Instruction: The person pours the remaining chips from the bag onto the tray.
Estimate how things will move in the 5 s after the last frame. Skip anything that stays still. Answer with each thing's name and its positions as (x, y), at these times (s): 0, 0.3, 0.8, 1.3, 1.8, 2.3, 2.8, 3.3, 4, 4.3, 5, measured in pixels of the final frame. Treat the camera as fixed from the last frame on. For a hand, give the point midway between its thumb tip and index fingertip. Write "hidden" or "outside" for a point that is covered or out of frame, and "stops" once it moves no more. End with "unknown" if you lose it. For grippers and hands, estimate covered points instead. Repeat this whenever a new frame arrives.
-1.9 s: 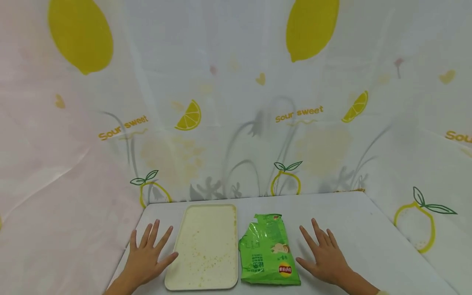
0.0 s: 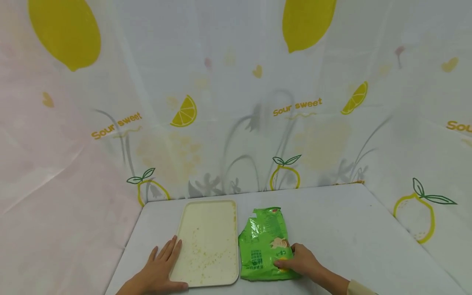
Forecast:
green chip bag: (265, 245) (267, 243) (265, 239) (258, 213) (235, 207) (227, 212) (223, 217) (222, 221) (220, 213) (219, 223) (217, 216)
right hand: (278, 261) (279, 261) (277, 251) (268, 228) (248, 220) (238, 223) (235, 226) (233, 230) (229, 224) (228, 230) (231, 222)

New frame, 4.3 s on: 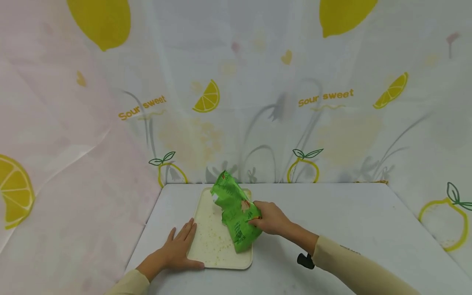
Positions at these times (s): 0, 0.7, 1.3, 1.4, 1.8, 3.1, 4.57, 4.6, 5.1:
green chip bag: (237, 211) (236, 205) (234, 204) (234, 202) (232, 203) (236, 198) (233, 207) stops
right hand: (246, 220) (250, 212) (243, 209) (242, 204) (245, 210) (247, 204) (244, 209) stops

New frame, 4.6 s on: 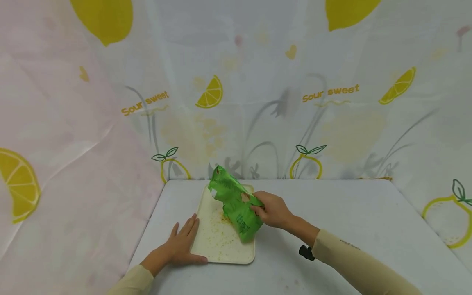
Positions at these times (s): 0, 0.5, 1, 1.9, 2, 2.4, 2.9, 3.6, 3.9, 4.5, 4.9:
green chip bag: (236, 203) (235, 203) (234, 206) (234, 189) (235, 195) (238, 193) (235, 193) (237, 186) (236, 203) (237, 198) (237, 197)
right hand: (247, 205) (247, 206) (245, 210) (249, 195) (249, 197) (251, 192) (248, 192) (249, 189) (248, 196) stops

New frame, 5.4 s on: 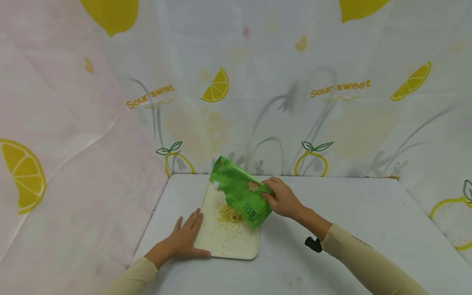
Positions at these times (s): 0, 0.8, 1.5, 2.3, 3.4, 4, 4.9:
green chip bag: (241, 191) (242, 196) (245, 195) (247, 182) (242, 185) (240, 195) (241, 190)
right hand: (257, 189) (256, 195) (259, 194) (260, 191) (251, 182) stops

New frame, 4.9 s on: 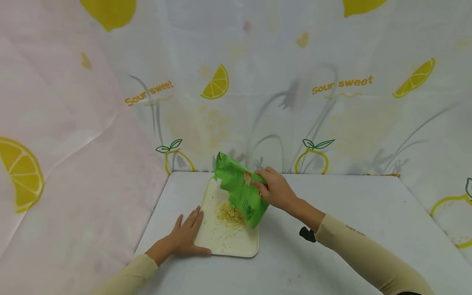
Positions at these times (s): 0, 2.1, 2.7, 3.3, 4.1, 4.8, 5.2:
right hand: (248, 179) (252, 182) (249, 184) (247, 190) (248, 185) (257, 187) (259, 188)

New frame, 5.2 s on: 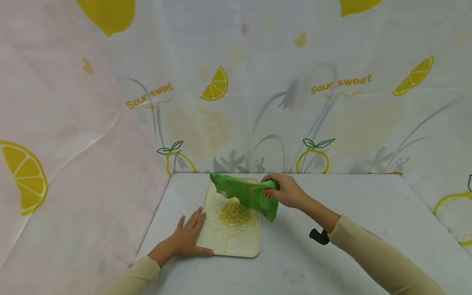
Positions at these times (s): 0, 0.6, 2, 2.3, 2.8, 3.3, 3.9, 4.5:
green chip bag: (246, 193) (245, 183) (242, 185) (241, 190) (242, 189) (240, 192) stops
right hand: (259, 188) (262, 176) (261, 177) (259, 180) (260, 180) (258, 178) (256, 183) (258, 183)

